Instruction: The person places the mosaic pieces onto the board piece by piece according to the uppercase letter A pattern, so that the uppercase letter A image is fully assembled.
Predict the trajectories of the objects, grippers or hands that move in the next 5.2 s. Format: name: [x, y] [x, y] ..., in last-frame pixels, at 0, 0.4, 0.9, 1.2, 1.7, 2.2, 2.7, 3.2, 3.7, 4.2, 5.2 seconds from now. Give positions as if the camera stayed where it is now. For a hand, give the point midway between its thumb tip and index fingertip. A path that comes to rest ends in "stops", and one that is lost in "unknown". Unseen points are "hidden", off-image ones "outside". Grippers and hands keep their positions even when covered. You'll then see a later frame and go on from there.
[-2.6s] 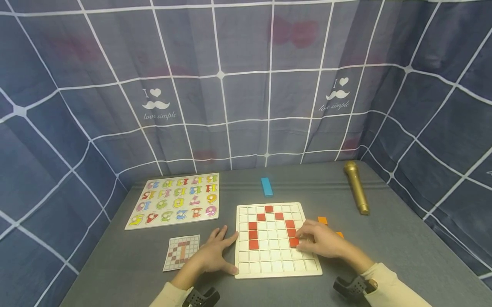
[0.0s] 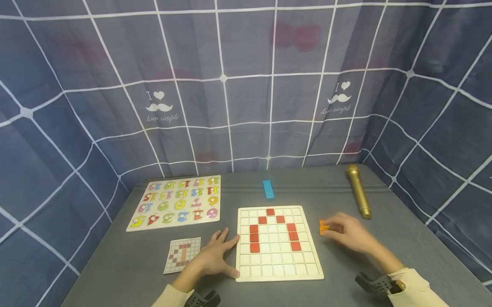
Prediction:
orange square mosaic tile: [323, 223] [323, 223] [324, 224] [324, 225] [324, 224] [325, 219] [325, 218] [326, 218] [321, 215] [303, 215] [269, 233]
right hand: [324, 231] [330, 229] [325, 230] [325, 229] [326, 227] [328, 222] [328, 222] [328, 223] [324, 220] [305, 219] [269, 238]

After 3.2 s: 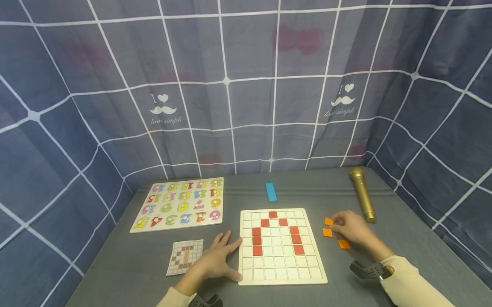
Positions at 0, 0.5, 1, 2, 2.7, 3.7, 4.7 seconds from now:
orange square mosaic tile: [329, 222] [325, 218] [306, 218] [271, 236] [267, 240] stops
right hand: [332, 227] [328, 223] [308, 222] [272, 241] [268, 244] [268, 245] [329, 236]

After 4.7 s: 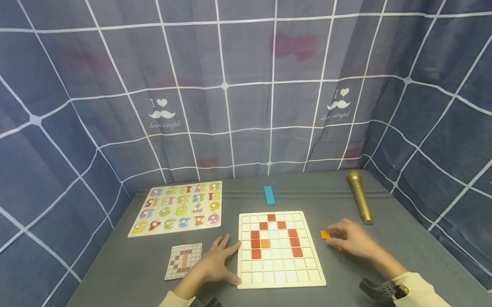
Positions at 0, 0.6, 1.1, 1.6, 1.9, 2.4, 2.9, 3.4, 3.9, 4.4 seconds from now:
orange square mosaic tile: [325, 235] [325, 235] [324, 235] [325, 235] [324, 232] [318, 227] [308, 228] [290, 232] [279, 238] [276, 241]
right hand: [327, 238] [329, 241] [327, 241] [328, 242] [327, 237] [321, 233] [310, 234] [291, 237] [280, 243] [277, 244]

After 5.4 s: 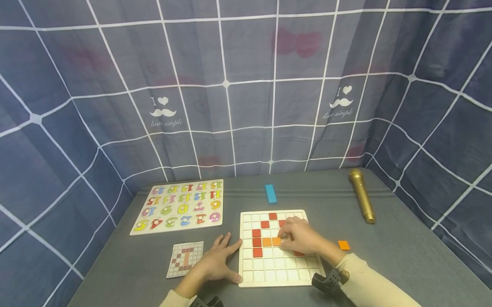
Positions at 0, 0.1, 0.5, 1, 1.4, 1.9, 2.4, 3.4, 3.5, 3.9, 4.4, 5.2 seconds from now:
orange square mosaic tile: [344, 246] [344, 246] [344, 246] [344, 246] [344, 246] [344, 246] [344, 246] [344, 246] [343, 246] [344, 243] [327, 233] [303, 231]
right hand: [279, 245] [279, 245] [277, 246] [277, 246] [283, 240] [329, 244] [342, 252] [346, 252] [346, 252] [347, 249] [328, 239] [303, 237]

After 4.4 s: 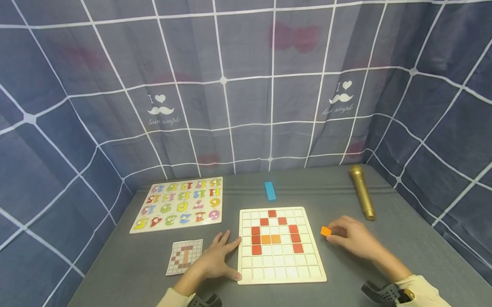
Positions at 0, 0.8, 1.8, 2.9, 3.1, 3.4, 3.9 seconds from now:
orange square mosaic tile: [326, 231] [301, 229] [286, 237] [285, 237] [285, 238] [285, 237] hidden
right hand: [327, 237] [302, 235] [287, 240] stops

